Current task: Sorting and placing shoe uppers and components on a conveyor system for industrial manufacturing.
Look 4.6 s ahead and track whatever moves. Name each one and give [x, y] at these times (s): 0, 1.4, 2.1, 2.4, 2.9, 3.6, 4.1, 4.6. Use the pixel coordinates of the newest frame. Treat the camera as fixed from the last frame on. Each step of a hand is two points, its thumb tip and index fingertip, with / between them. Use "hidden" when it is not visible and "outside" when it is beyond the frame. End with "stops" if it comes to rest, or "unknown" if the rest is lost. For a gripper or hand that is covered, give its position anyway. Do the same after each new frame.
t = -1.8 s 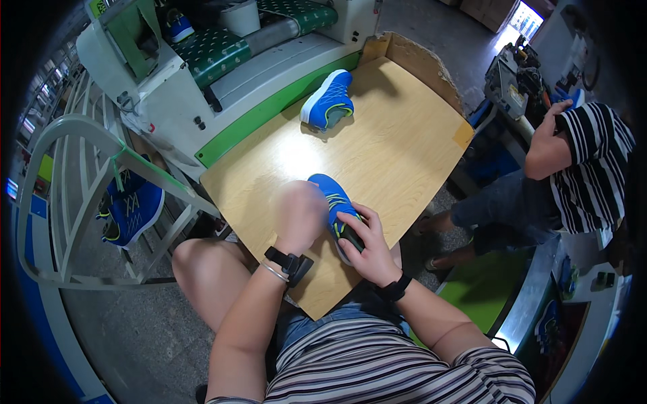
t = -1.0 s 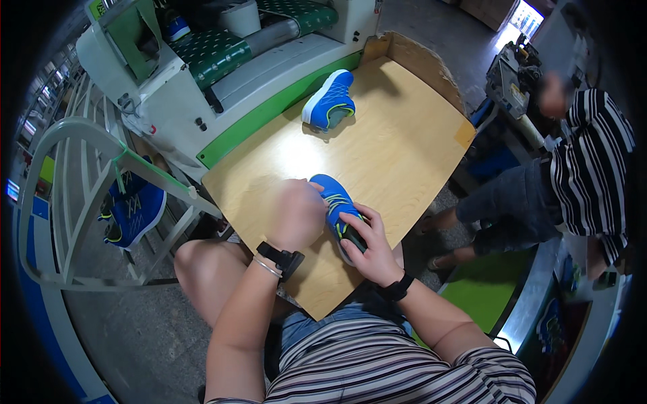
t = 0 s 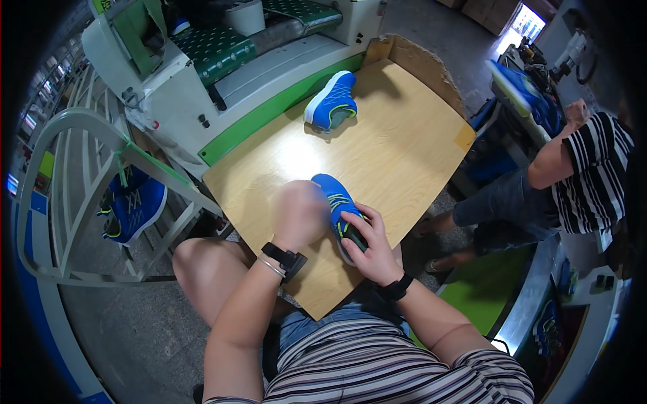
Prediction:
blue sneaker with lime trim: hidden [337, 219] outside outside stops
blue sneaker with lime trim: [332, 101] [337, 98] [227, 36] [215, 28] stops
blue sneaker with lime trim: hidden [379, 82] [379, 82] [379, 82] [398, 98] [342, 206] [345, 205] [423, 179]
left hand: [323, 208]/[325, 205] [334, 118]/[309, 107] [213, 40]/[229, 40] [211, 59]/[232, 61] [257, 182]/[270, 180] [279, 199]/[281, 195] [281, 200]/[284, 196] [356, 123]/[346, 133]

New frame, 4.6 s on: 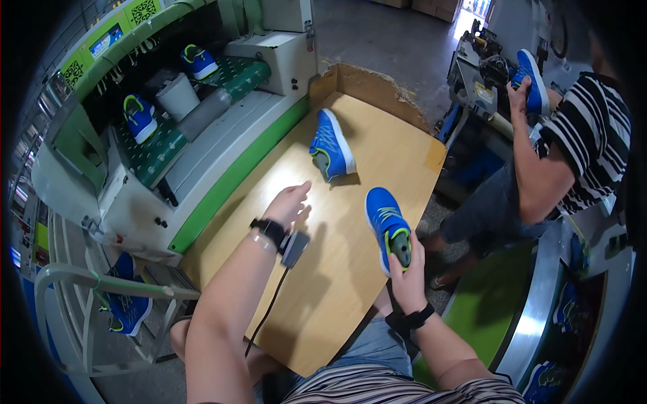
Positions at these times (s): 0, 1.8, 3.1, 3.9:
blue sneaker with lime trim: [388, 228] [121, 96] stops
blue sneaker with lime trim: [332, 147] [144, 136] [118, 125] [118, 125]
blue sneaker with lime trim: hidden [352, 112] [360, 136] [277, 265]
left hand: [309, 183]/[305, 191] [169, 138]/[138, 146] [293, 301]/[254, 266] [297, 290]/[259, 254]
right hand: [394, 258]/[415, 233] [252, 121]/[244, 87] [365, 156]/[377, 151] [289, 249]/[303, 218]

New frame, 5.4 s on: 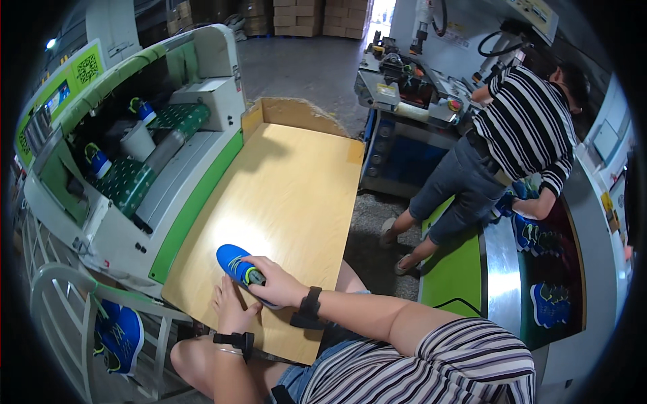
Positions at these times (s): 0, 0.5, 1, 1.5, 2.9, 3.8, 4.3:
blue sneaker with lime trim: [244, 271] [243, 270] [243, 270] [243, 270] [247, 273] [264, 290] [264, 290]
blue sneaker with lime trim: hidden hidden hidden hidden [243, 177] [251, 177] [246, 195]
right hand: [253, 285]/[246, 259] [251, 286]/[245, 260] [252, 286]/[244, 260] [252, 285]/[245, 259] [254, 286]/[246, 259] [277, 175]/[283, 148] [271, 202]/[276, 186]

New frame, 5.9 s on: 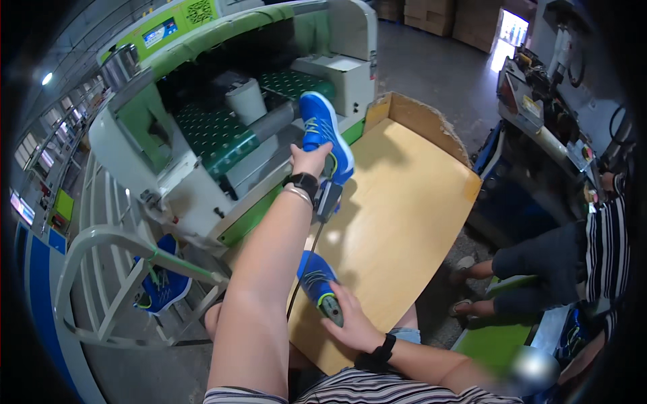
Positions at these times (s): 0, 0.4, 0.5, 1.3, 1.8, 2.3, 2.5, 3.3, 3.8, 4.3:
blue sneaker with lime trim: [320, 286] [330, 295] [330, 295] [330, 295] [324, 286] [344, 261] [306, 125] [218, 105] stops
blue sneaker with lime trim: [325, 136] [322, 194] [322, 194] [322, 194] [322, 194] [322, 194] [322, 194] [322, 194] [333, 185] [347, 217]
blue sneaker with lime trim: hidden [372, 157] [382, 147] [383, 225] [256, 148] [205, 123] stops
blue sneaker with lime trim: hidden hidden hidden hidden hidden [352, 188] [352, 188] [364, 209] [258, 200] [243, 202]
left hand: [329, 142]/[300, 145] [337, 226]/[330, 201] [324, 244]/[316, 217] [325, 243]/[316, 225] [224, 156]/[280, 147] [211, 181]/[227, 166] [256, 226]/[272, 218] [315, 241]/[306, 226] [252, 228]/[290, 216] [244, 226]/[281, 219]
right hand: [325, 322]/[334, 284] [381, 172]/[405, 157] [379, 166]/[402, 151] [389, 234]/[402, 213] [328, 331]/[339, 287] [375, 267]/[378, 241] [349, 131]/[358, 104] [369, 201]/[393, 195] [332, 176]/[358, 171] [348, 219]/[364, 202]

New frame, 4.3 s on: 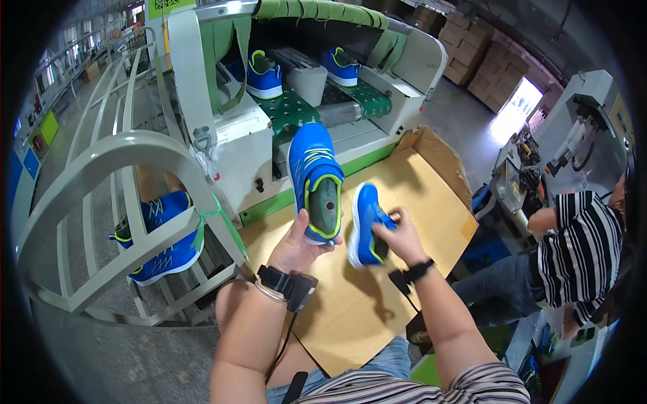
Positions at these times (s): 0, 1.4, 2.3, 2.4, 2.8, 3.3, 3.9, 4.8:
blue sneaker with lime trim: [368, 225] [370, 83] [335, 64] stops
blue sneaker with lime trim: [315, 182] [293, 88] stops
blue sneaker with lime trim: hidden [386, 186] [370, 297] [379, 304] [366, 270] [371, 270] [374, 272] [361, 284]
blue sneaker with lime trim: hidden hidden hidden hidden hidden hidden [421, 178] [406, 165]
left hand: [298, 207]/[332, 210] [313, 205]/[319, 201] [327, 250]/[326, 232] [341, 272]/[343, 255] [335, 254]/[335, 237] [336, 257]/[333, 240] [342, 263]/[336, 244] [341, 263]/[333, 253]
right hand: [375, 227]/[389, 215] [383, 96]/[396, 81] [342, 317]/[369, 272] [345, 320]/[373, 274] [368, 284]/[384, 255] [374, 288]/[392, 269] [376, 289]/[396, 270] [374, 167]/[404, 160]

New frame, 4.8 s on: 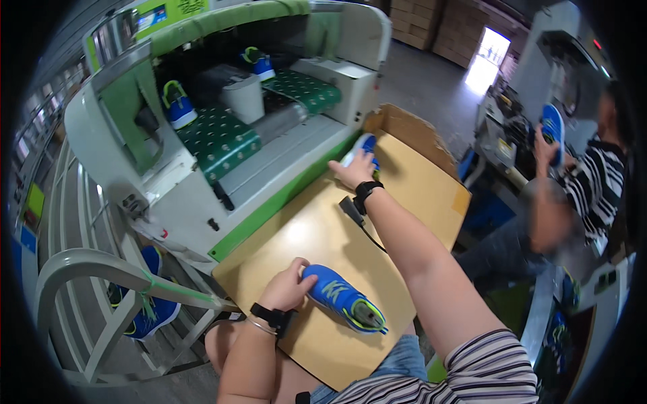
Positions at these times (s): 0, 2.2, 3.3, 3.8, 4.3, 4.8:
blue sneaker with lime trim: [342, 298] [343, 288] [288, 76] stops
blue sneaker with lime trim: [363, 154] [233, 128] stops
blue sneaker with lime trim: hidden [378, 163] [409, 165] [328, 296] stops
left hand: [317, 279]/[309, 270] [217, 207]/[243, 191] [294, 246]/[300, 236] [301, 268]/[295, 260] [300, 265]/[297, 255] [302, 265]/[299, 255]
right hand: [330, 165]/[362, 148] [366, 295]/[367, 279] [404, 179]/[419, 165] [351, 335]/[359, 298] stops

